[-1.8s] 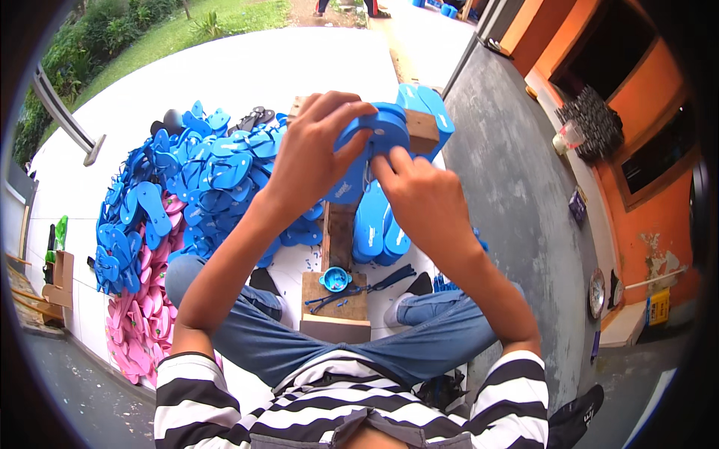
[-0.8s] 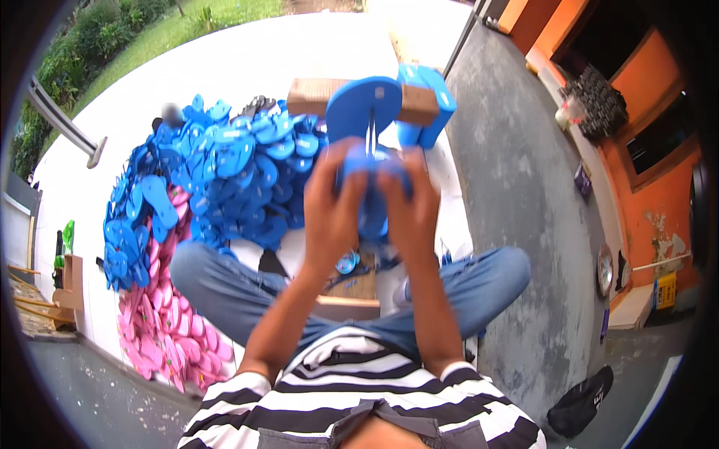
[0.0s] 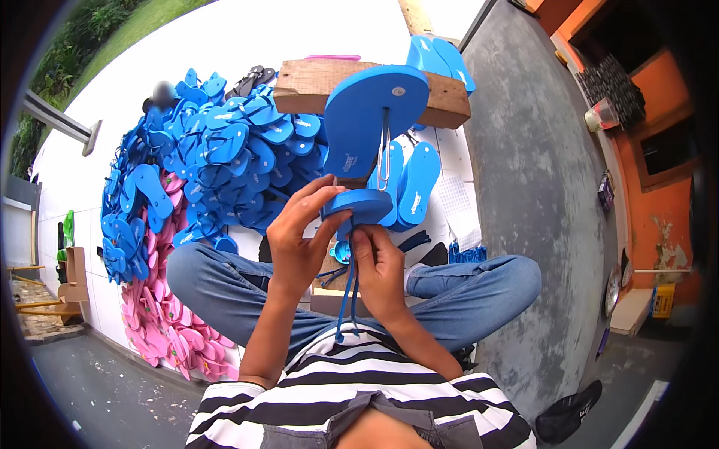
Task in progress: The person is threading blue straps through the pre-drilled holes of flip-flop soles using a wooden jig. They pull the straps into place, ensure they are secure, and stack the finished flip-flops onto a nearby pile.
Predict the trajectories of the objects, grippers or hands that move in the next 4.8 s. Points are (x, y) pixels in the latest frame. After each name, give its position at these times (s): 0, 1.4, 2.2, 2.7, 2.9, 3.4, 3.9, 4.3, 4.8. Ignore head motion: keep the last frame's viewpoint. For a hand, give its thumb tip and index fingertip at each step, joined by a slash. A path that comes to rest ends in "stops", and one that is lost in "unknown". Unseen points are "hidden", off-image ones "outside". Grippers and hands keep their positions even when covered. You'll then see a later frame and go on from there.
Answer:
blue flip-flop sole: (357, 207) (394, 119) (396, 127) (396, 127) (396, 127) (396, 127) (396, 127) (396, 127) (391, 122)
blue flip-flop strap: (351, 281) (372, 223) (388, 214) (375, 215) (365, 238) (354, 215) (370, 217) (381, 214) (390, 230)
left hand: (343, 213)/(335, 188) (377, 109)/(359, 113) (384, 161)/(382, 152) (379, 229)/(377, 223) (367, 235)/(377, 234) (335, 238)/(338, 237) (354, 234)/(352, 234) (367, 198)/(364, 197) (376, 99)/(371, 57)
right hand: (359, 233)/(347, 239) (393, 133)/(469, 102) (406, 185)/(402, 183) (384, 235)/(381, 226) (367, 260)/(371, 238) (389, 259)/(386, 246) (422, 220)/(425, 201) (398, 208)/(385, 198) (391, 181)/(387, 179)

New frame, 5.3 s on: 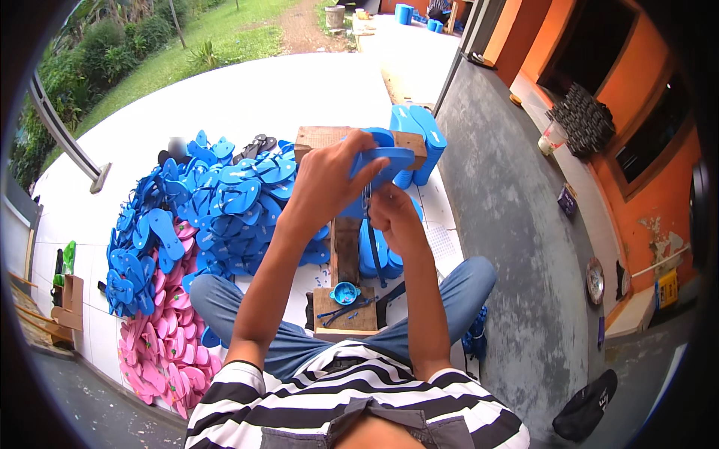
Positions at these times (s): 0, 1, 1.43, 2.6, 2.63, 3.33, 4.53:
blue flip-flop sole: (376, 171) (377, 198) (384, 207) (350, 262) (350, 261) (351, 244) (358, 170)
blue flip-flop strap: (373, 241) (365, 235) hidden (341, 257) (341, 256) hidden (344, 229)
left hand: (384, 165)/(368, 153) (382, 161)/(387, 172) (382, 194)/(382, 193) (339, 228)/(350, 228) (341, 228)/(350, 227) (354, 250)/(344, 223) (338, 229)/(339, 221)
right hand: (375, 197)/(379, 206) (375, 175)/(373, 164) (369, 211)/(372, 192) (345, 276)/(355, 275) (344, 274)/(354, 274) (365, 247)/(369, 223) (334, 254)/(348, 251)

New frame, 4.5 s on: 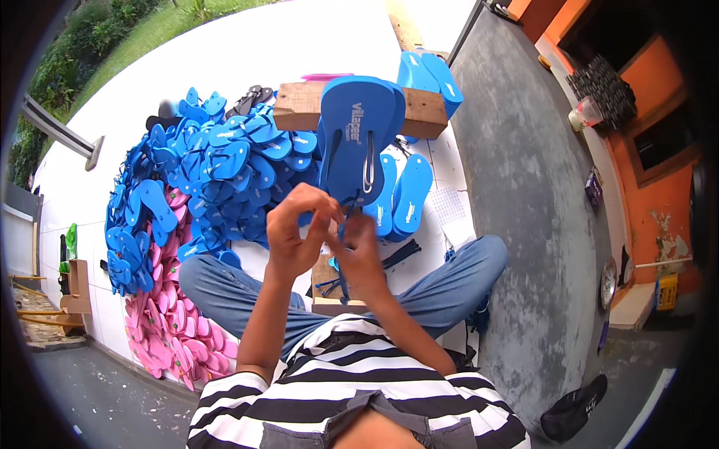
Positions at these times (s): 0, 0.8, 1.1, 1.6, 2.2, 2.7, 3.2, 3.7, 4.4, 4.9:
blue flip-flop sole: (355, 137) (355, 137) (355, 137) (359, 135) (355, 156) (346, 313) (355, 314) (349, 278) (420, 242) (420, 242)
blue flip-flop strap: (340, 202) (371, 211) (365, 188) (357, 176) hidden hidden hidden hidden (422, 239) (422, 239)
left hand: (329, 213)/(329, 204) (367, 232)/(361, 217) (327, 132)/(309, 101) (358, 127)/(338, 100) (350, 141)/(343, 125) (351, 326)/(337, 316) (354, 332)/(345, 323) (353, 285)/(338, 264) (335, 291)/(331, 284) (336, 276)/(325, 276)
right hand: (329, 232)/(345, 227) (391, 193)/(368, 209) (384, 184)/(365, 219) (378, 167)/(364, 192) (390, 138)/(363, 133) (345, 303)/(351, 279) (348, 302)/(358, 277) (353, 283)/(360, 255) (438, 224)/(444, 228) (376, 256)/(381, 262)

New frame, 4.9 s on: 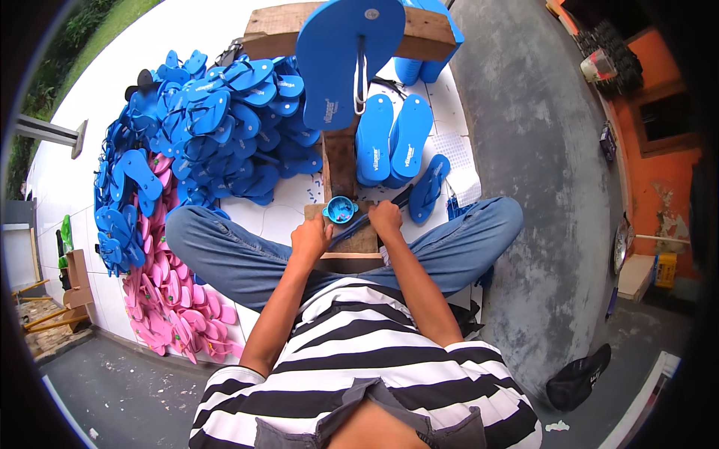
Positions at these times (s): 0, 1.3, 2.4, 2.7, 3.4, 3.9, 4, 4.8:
blue flip-flop sole: (346, 58) (348, 56) (362, 184) (338, 171) (389, 156) (390, 41) (389, 45) (383, 51)
blue flip-flop strap: (351, 229) (517, 213) (353, 325) (317, 231) (308, 155) (304, 94) (297, 94) (334, 155)
left hand: (332, 226)/(321, 226) (375, 30)/(364, 9) (368, 200)/(362, 164) (320, 185)/(301, 155) (362, 160)/(345, 122) (362, 34)/(340, 36) (359, 47)/(342, 53) (353, 210)/(347, 204)
right hand: (375, 204)/(380, 211) (383, 129)/(383, 100) (360, 210)/(352, 215) (389, 181)/(337, 184) (368, 160)/(397, 123) (375, 62)/(447, 40) (377, 68)/(443, 53) (355, 188)/(357, 182)

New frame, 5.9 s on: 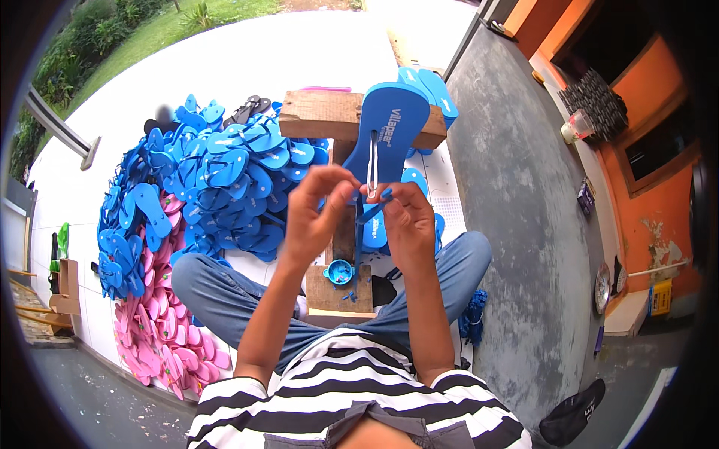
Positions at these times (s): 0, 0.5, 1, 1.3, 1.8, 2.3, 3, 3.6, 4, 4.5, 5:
blue flip-flop sole: (385, 135) (384, 139) (384, 137) (384, 139) (382, 134) (393, 159) (371, 294) (329, 300) (337, 270) (349, 230) (351, 217)
blue flip-flop strap: (368, 213) (386, 238) (372, 223) (364, 227) (371, 225) (364, 226) (358, 336) (354, 351) (351, 308) hidden hidden
left hand: (351, 189)/(350, 179) (387, 108)/(372, 93) (384, 110)/(371, 95) (380, 111)/(369, 100) (382, 109)/(369, 96) (381, 152)/(388, 143) (373, 266)/(368, 261) (319, 261)/(313, 258) (343, 283)/(335, 264) (371, 268)/(341, 237) (367, 230)/(340, 201)
right hand: (387, 204)/(381, 194) (388, 200)/(387, 196) (374, 196)/(371, 189) (388, 195)/(385, 194) (387, 168)/(387, 174) (386, 170)/(394, 127) (372, 281)/(393, 259) (337, 320)/(344, 320) (360, 279)/(365, 261) (374, 240)/(385, 223) (380, 217)/(394, 213)

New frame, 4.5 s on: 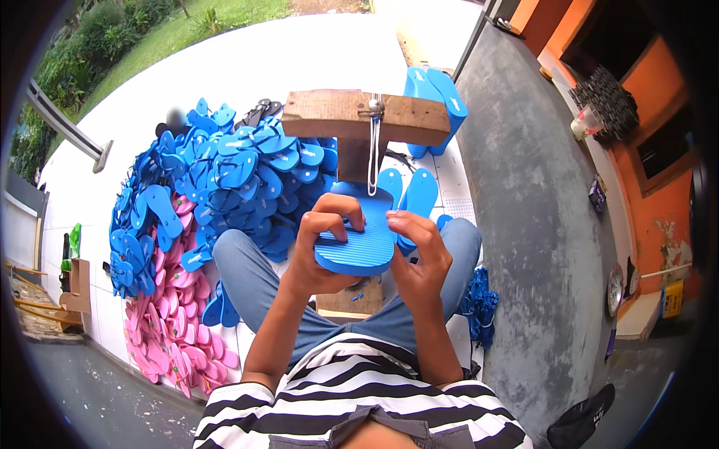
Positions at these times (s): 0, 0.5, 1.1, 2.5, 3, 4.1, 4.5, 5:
blue flip-flop sole: (357, 230) (360, 215) (353, 209) (363, 186) (355, 146) (363, 137) (360, 139) (352, 135)
blue flip-flop strap: hidden hidden hidden (315, 295) (343, 243) (327, 227) (334, 188) (336, 207)
left hand: (377, 267)/(345, 235) (372, 228)/(344, 198) (366, 211)/(332, 187) (375, 161)/(355, 123) (361, 128)/(330, 101) (352, 143)/(335, 104) (334, 246)/(357, 240) (337, 251)/(358, 239)
right hand: (381, 239)/(392, 221) (387, 216)/(400, 212) (379, 211)/(393, 207) (386, 193)/(396, 184) (384, 147)/(387, 142) (392, 132)/(392, 130) (390, 134)/(390, 134) (387, 147)/(390, 145)

